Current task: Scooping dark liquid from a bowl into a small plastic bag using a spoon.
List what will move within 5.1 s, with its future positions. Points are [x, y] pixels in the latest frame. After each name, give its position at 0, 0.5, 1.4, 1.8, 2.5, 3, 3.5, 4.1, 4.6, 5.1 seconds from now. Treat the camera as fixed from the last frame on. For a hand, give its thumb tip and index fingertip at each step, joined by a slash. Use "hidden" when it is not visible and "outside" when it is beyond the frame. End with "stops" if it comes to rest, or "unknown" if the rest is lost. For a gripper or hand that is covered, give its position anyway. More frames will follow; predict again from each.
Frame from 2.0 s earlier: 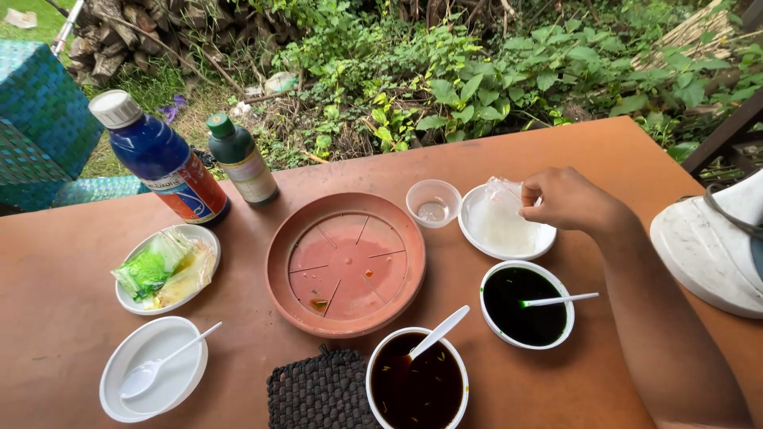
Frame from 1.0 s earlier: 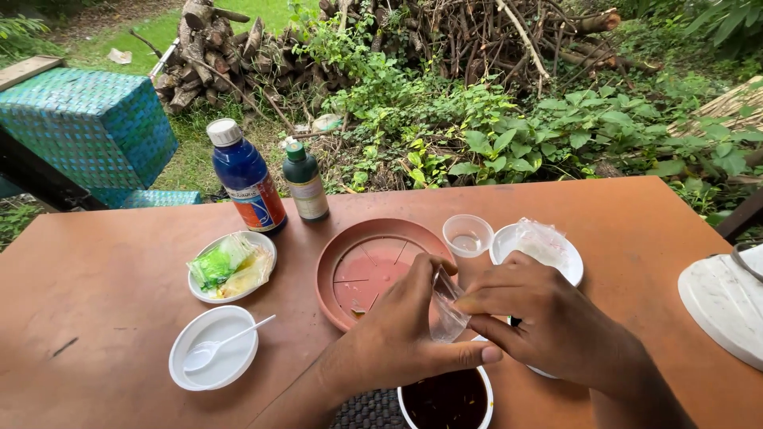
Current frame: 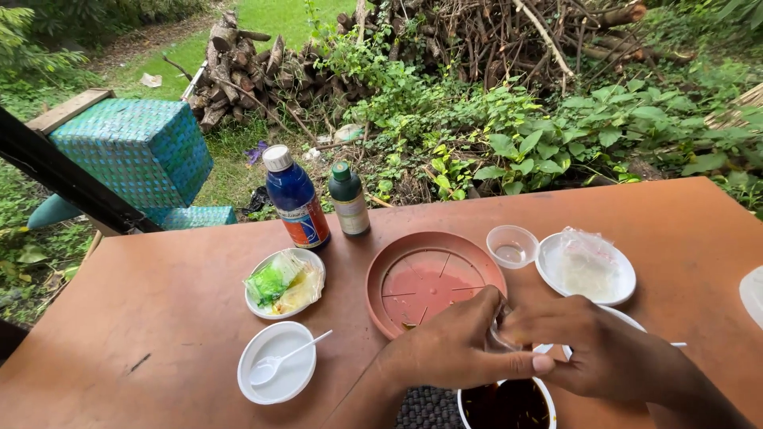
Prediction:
small clear plastic bag: [500, 334] [514, 356] [513, 341] [496, 342] [452, 394] [445, 397] [448, 399] [450, 401] [450, 398] [449, 390]
white plastic spoon with yellow stain: [524, 358] [524, 358] [524, 358] [524, 358] [506, 366] [504, 369] [507, 366] [512, 363] [516, 359] [504, 350]
left hand: [546, 363]/[492, 335] [556, 386]/[514, 344] [547, 377]/[530, 333] [528, 374]/[495, 333] outside/[454, 376] [470, 428]/[442, 382] outside/[444, 388] outside/[446, 390] outside/[445, 389] [482, 418]/[443, 381]
right hand: [516, 360]/[523, 360] [551, 383]/[553, 379] [533, 415]/[559, 377] [555, 341]/[532, 306] [521, 367]/[544, 356] [526, 367]/[528, 359] [524, 363]/[538, 361] [532, 353]/[540, 353] [539, 353]/[543, 344] [528, 345]/[527, 332]

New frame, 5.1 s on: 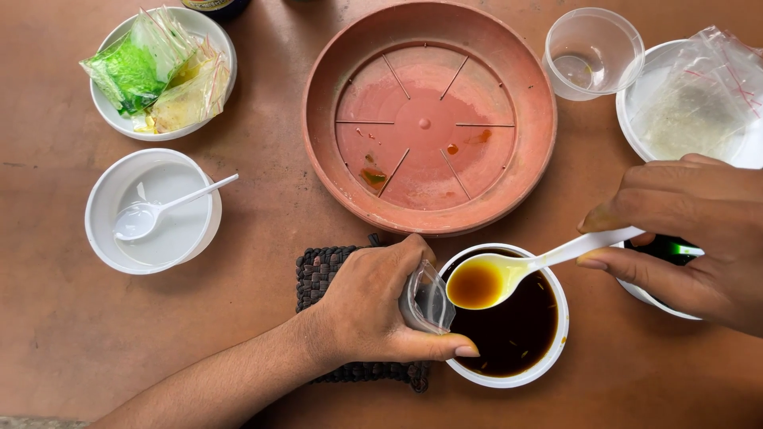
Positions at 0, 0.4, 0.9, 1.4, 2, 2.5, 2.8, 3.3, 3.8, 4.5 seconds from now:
small clear plastic bag: [427, 299] [427, 305] [433, 303] [426, 296] [407, 318] [406, 307] [411, 313] [415, 315] stops
white plastic spoon with yellow stain: [539, 261] [519, 276] [495, 307] [565, 270] [576, 321] [572, 314] [565, 313] [562, 308] [556, 312] [577, 316]
left hand: [470, 353]/[419, 283] [477, 349]/[420, 287] [480, 346]/[422, 279] [472, 347]/[419, 274] [445, 371]/[410, 290] [439, 361]/[408, 284] [454, 373]/[410, 288] [449, 370]/[410, 295] [452, 368]/[416, 296] [450, 363]/[412, 291]
right hand: [587, 262]/[589, 234] [562, 282]/[558, 247] [560, 330]/[522, 288] [636, 285]/[620, 248] [629, 362]/[636, 337] [641, 338]/[616, 315] [631, 334]/[609, 315] [618, 335]/[601, 311] [612, 336]/[596, 313] [649, 338]/[628, 312]

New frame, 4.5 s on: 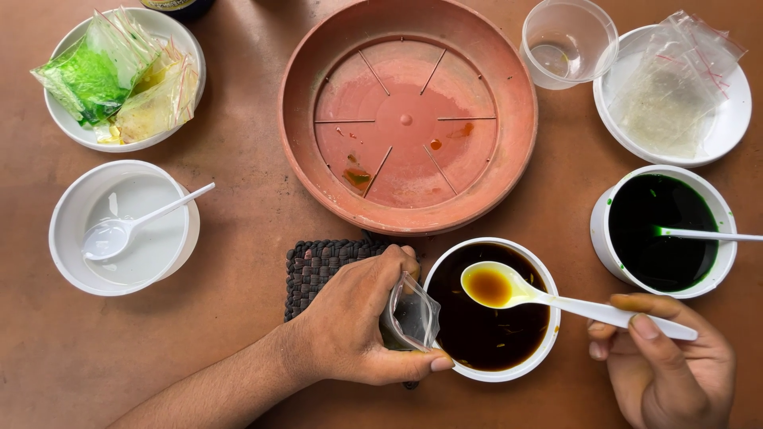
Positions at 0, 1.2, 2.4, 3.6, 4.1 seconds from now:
white plastic spoon with yellow stain: [568, 305] [540, 320] [550, 283] [539, 295] [547, 301]
right hand: [638, 322]/[617, 298] [619, 346]/[597, 306] [629, 270]/[594, 272] [602, 272]/[572, 282] [618, 271]/[587, 283]

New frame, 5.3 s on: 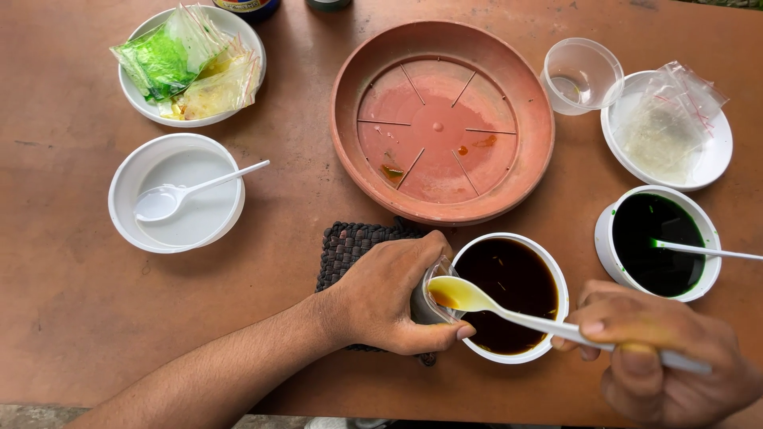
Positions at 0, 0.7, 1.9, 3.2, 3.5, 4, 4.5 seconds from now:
small clear plastic bag: [436, 298] [441, 286] stops
white plastic spoon with yellow stain: [551, 327] [567, 267] [552, 280] [564, 295] [566, 295] [573, 296] [603, 277]
right hand: [630, 349]/[592, 328] [642, 253]/[611, 262] [610, 251]/[580, 270] [606, 252]/[582, 281] [611, 250]/[587, 281] [624, 246]/[598, 275] [686, 226]/[651, 249]

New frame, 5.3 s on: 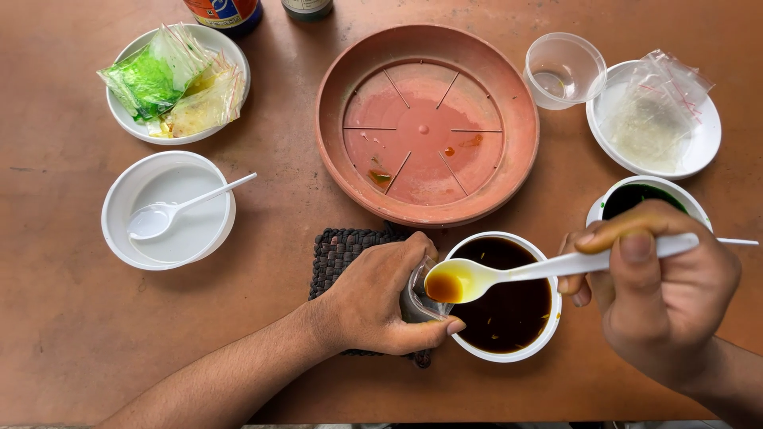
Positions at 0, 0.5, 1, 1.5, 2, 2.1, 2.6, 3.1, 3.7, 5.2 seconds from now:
small clear plastic bag: [423, 298] [427, 292] [430, 284] [431, 283] [430, 284] stops
white plastic spoon with yellow stain: [551, 267] [573, 257] [568, 265] [563, 266] [555, 271] [554, 274] [551, 280] [549, 283] [555, 279] [586, 251]
right hand: [628, 238]/[591, 250] [660, 229]/[619, 241] [637, 234]/[601, 252] [625, 236]/[589, 252] [608, 236]/[578, 259] [607, 238]/[578, 261] [604, 241]/[574, 264] [599, 243]/[571, 267] [606, 236]/[578, 262] [678, 218]/[633, 235]

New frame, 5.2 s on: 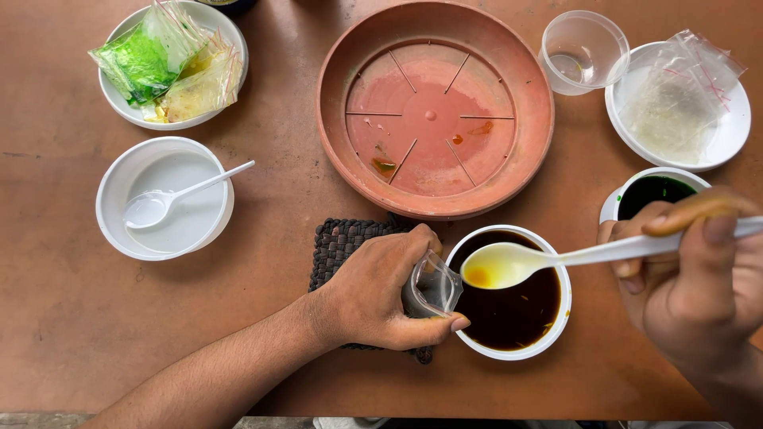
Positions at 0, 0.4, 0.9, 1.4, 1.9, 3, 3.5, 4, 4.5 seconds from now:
white plastic spoon with yellow stain: [602, 253] [569, 256] [559, 266] [556, 277] [557, 281] [575, 283] [590, 258] [547, 239] [554, 250]
left hand: [462, 325]/[434, 267] [464, 320]/[420, 273] [465, 319]/[421, 273] [466, 319]/[422, 273] [467, 318]/[424, 273] [465, 319]/[423, 271] [463, 321]/[428, 270] [461, 324]/[432, 269] [467, 324]/[425, 277]
right hand: [708, 220]/[655, 236] [639, 218]/[607, 237] [618, 227]/[584, 252] [608, 232]/[578, 258] [602, 235]/[574, 261] [624, 226]/[598, 259] [676, 188]/[632, 224] [630, 180]/[585, 213] [657, 212]/[599, 224]

